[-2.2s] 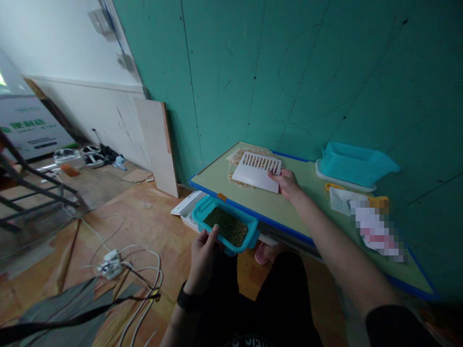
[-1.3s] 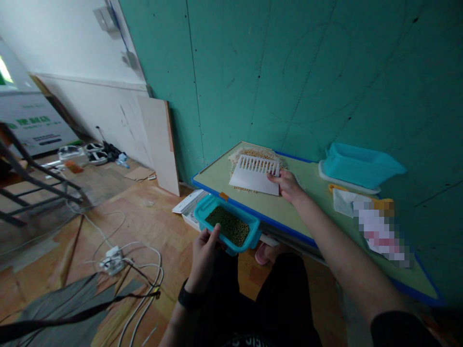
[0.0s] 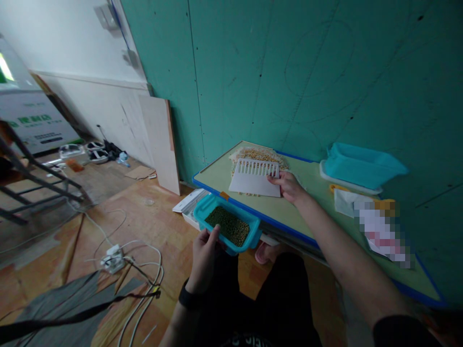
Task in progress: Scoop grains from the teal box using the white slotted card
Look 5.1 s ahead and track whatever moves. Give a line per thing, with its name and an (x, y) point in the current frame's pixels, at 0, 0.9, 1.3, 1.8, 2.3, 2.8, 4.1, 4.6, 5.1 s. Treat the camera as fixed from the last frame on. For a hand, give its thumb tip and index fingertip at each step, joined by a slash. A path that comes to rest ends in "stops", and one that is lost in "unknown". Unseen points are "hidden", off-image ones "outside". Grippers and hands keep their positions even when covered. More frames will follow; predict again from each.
white slotted card: (255, 178) (275, 182) (302, 207) (287, 204) (272, 203) (258, 206) (273, 205) (263, 194) (259, 183)
teal box of green and yellow grains: (228, 225) (243, 233) (245, 233) (237, 230) (229, 224) stops
left hand: (220, 226)/(221, 235) (235, 233)/(233, 247) (238, 234)/(238, 246) (228, 228)/(227, 240) (219, 220)/(215, 233) (220, 221)/(219, 234) (221, 226)/(219, 239) stops
right hand: (265, 178)/(266, 176) (286, 184)/(288, 182) (313, 219)/(314, 216) (295, 217)/(298, 216) (281, 214)/(284, 214) (270, 216)/(271, 217) (277, 221)/(281, 224) (267, 205)/(267, 217) (264, 191)/(265, 200)

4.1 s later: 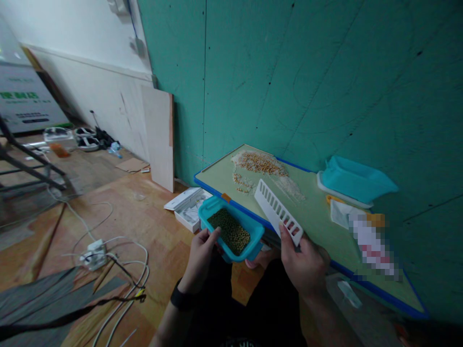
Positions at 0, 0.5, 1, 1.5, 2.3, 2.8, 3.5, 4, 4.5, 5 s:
white slotted card: (277, 211) (267, 200) (263, 187) (259, 177) (289, 186) (249, 173) (248, 177) (245, 181) (246, 183) (250, 192)
right hand: (281, 228)/(283, 230) (271, 210)/(269, 223) (267, 196)/(266, 205) (264, 185)/(263, 185) (294, 191)/(295, 191) (257, 175)/(259, 173) (257, 178)/(258, 177) (255, 181)/(256, 180) (256, 184)/(258, 182) (261, 193)/(264, 192)

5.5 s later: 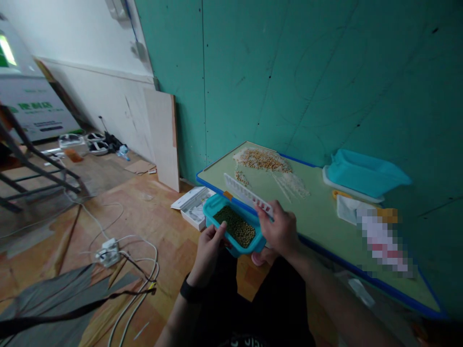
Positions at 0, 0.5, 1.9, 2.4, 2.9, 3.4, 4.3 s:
white slotted card: (248, 195) (234, 197) (252, 168) (248, 170) (249, 170) (246, 172) (246, 179)
left hand: (227, 224)/(224, 236) (226, 223)/(224, 236) (221, 223)/(221, 232) stops
right hand: (257, 206)/(258, 209) (254, 212)/(245, 208) (260, 168)/(263, 168) (256, 171)/(259, 170) (257, 170)/(260, 170) (254, 173)/(257, 171) (255, 180)/(258, 179)

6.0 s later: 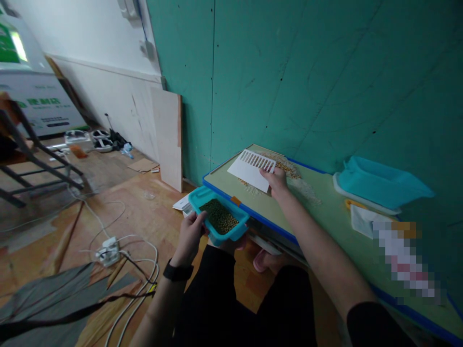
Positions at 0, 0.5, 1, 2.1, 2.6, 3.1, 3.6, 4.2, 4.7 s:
white slotted card: (252, 170) (249, 172) (246, 174) (261, 176) (257, 178) (251, 181) (246, 184) (266, 175) (222, 192)
teal box of green and yellow grains: (218, 215) (218, 214) (219, 214) (225, 220) (226, 220) (223, 217) (217, 215) (233, 229) (229, 232)
left hand: (208, 211)/(205, 221) (209, 209)/(205, 218) (209, 210)/(205, 219) (216, 215)/(213, 227) (215, 215)/(213, 227) (214, 213)/(210, 222) (207, 209)/(204, 218) (222, 225)/(219, 237) (223, 230)/(221, 237)
right hand: (257, 169)/(262, 169) (256, 171)/(260, 171) (255, 174)/(257, 172) (269, 176)/(272, 176) (264, 179)/(267, 179) (259, 182)/(263, 182) (256, 184)/(260, 185) (270, 184)/(272, 186) (237, 209)/(223, 195)

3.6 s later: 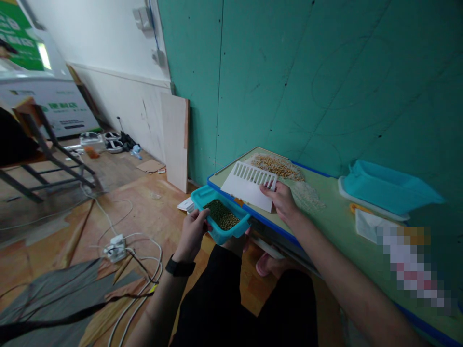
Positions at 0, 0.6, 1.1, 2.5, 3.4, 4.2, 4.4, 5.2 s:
white slotted card: (250, 185) (268, 177) (226, 192) (272, 182) (272, 176) (319, 196) (323, 194) (323, 187)
teal box of green and yellow grains: (221, 214) (236, 228) stops
left hand: (211, 208)/(208, 217) (225, 224)/(222, 236) (226, 229)/(224, 236) stops
right hand: (259, 185)/(263, 186) (273, 185)/(275, 187) (240, 209)/(227, 195) (276, 194)/(274, 194) (273, 186)/(273, 190) (321, 202)/(323, 205) (326, 200)/(329, 202) (330, 193)/(333, 191)

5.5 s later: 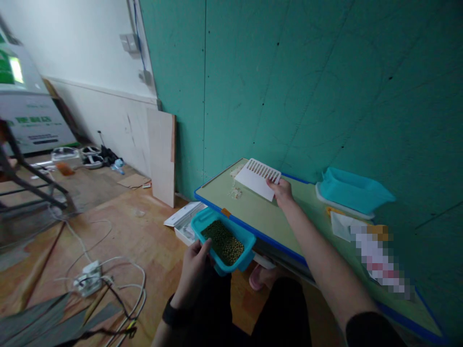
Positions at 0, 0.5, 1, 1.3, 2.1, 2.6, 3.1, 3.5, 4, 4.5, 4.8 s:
white slotted card: (258, 178) (246, 180) (246, 179) (250, 176) (241, 179) (240, 179) (238, 181) (234, 183) (230, 187) (237, 201) (232, 203)
right hand: (265, 180)/(268, 179) (254, 179)/(257, 180) (253, 178)/(257, 180) (257, 176)/(260, 177) (248, 178)/(252, 179) (246, 177)/(250, 178) (245, 179)/(249, 180) (240, 181)/(245, 182) (238, 186)/(241, 184) (244, 202)/(248, 202) (236, 214)/(238, 219)

